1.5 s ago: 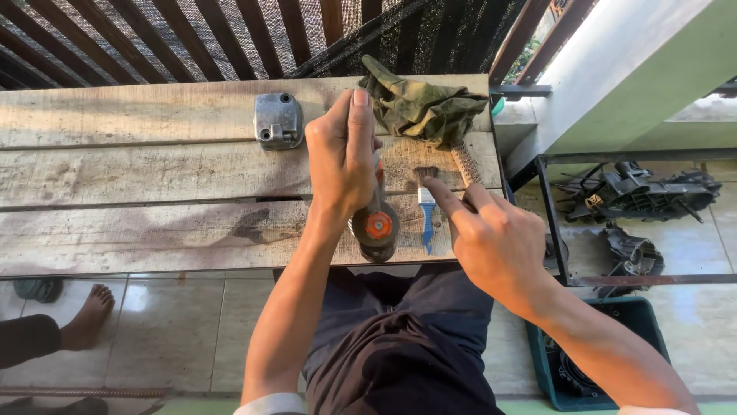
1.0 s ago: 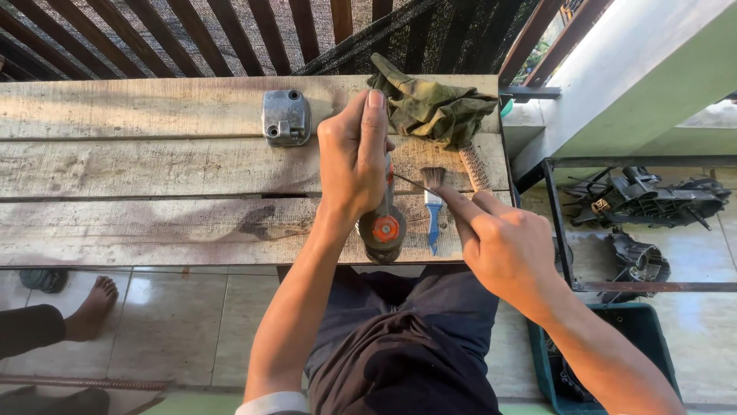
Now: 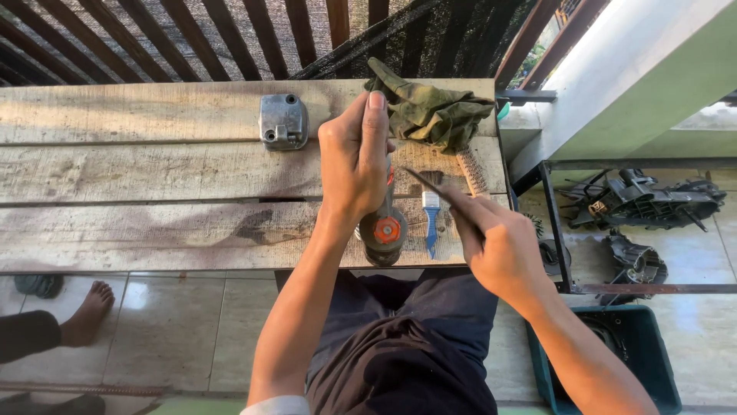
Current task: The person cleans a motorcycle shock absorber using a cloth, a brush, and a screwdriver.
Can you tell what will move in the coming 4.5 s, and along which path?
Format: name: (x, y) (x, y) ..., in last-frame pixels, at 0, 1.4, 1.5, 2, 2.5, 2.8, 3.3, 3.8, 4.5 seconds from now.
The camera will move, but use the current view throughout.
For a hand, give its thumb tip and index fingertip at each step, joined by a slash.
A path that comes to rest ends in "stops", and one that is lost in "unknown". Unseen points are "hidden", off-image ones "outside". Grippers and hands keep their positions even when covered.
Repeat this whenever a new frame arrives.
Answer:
knife with a dark blade: (440, 191) (433, 201) (434, 199) (433, 200) (430, 200) (428, 199) (431, 200) (433, 200) (440, 189)
left hand: (376, 92)/(384, 130) (372, 94)/(382, 132) (373, 93)/(382, 132) (372, 91)/(382, 129) (362, 91)/(375, 130) (358, 94)/(372, 133) (364, 96)/(375, 137) (378, 95)/(385, 133) (383, 100)/(391, 137)
right hand: (457, 213)/(446, 183) (444, 218)/(434, 190) (444, 215)/(433, 188) (444, 216)/(433, 189) (442, 212)/(432, 185) (436, 212)/(426, 188) (439, 213)/(430, 190) (439, 213)/(432, 188) (444, 207)/(438, 182)

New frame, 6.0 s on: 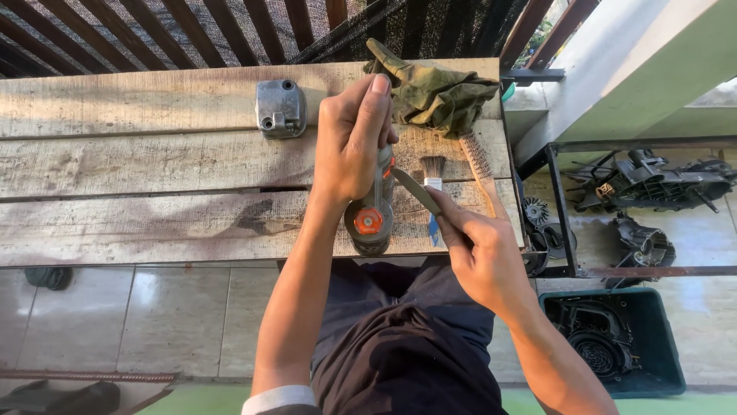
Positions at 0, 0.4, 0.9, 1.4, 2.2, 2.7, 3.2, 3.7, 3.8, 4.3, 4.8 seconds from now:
knife with a dark blade: (433, 206) (436, 204) (430, 211) (435, 193) (431, 186) (436, 185) (432, 194) (431, 196) (430, 202) (437, 197) (443, 188)
right hand: (440, 219)/(430, 187) (441, 216)/(433, 185) (441, 219)/(431, 188) (458, 219)/(433, 184) (464, 212)/(432, 184) (472, 211)/(430, 183) (466, 216)/(425, 188) (455, 216)/(429, 186) (452, 216)/(429, 186) (450, 214)/(435, 181) (466, 209)/(437, 175)

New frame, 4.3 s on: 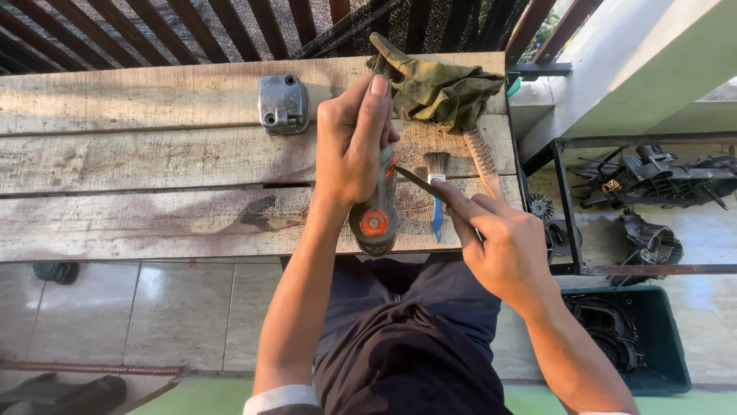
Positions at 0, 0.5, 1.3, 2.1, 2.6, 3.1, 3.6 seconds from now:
right hand: (451, 211)/(436, 178) (467, 207)/(438, 172) (451, 202)/(433, 168) (448, 222)/(438, 189) (458, 212)/(444, 180) (461, 213)/(439, 179) (458, 218)/(440, 185)

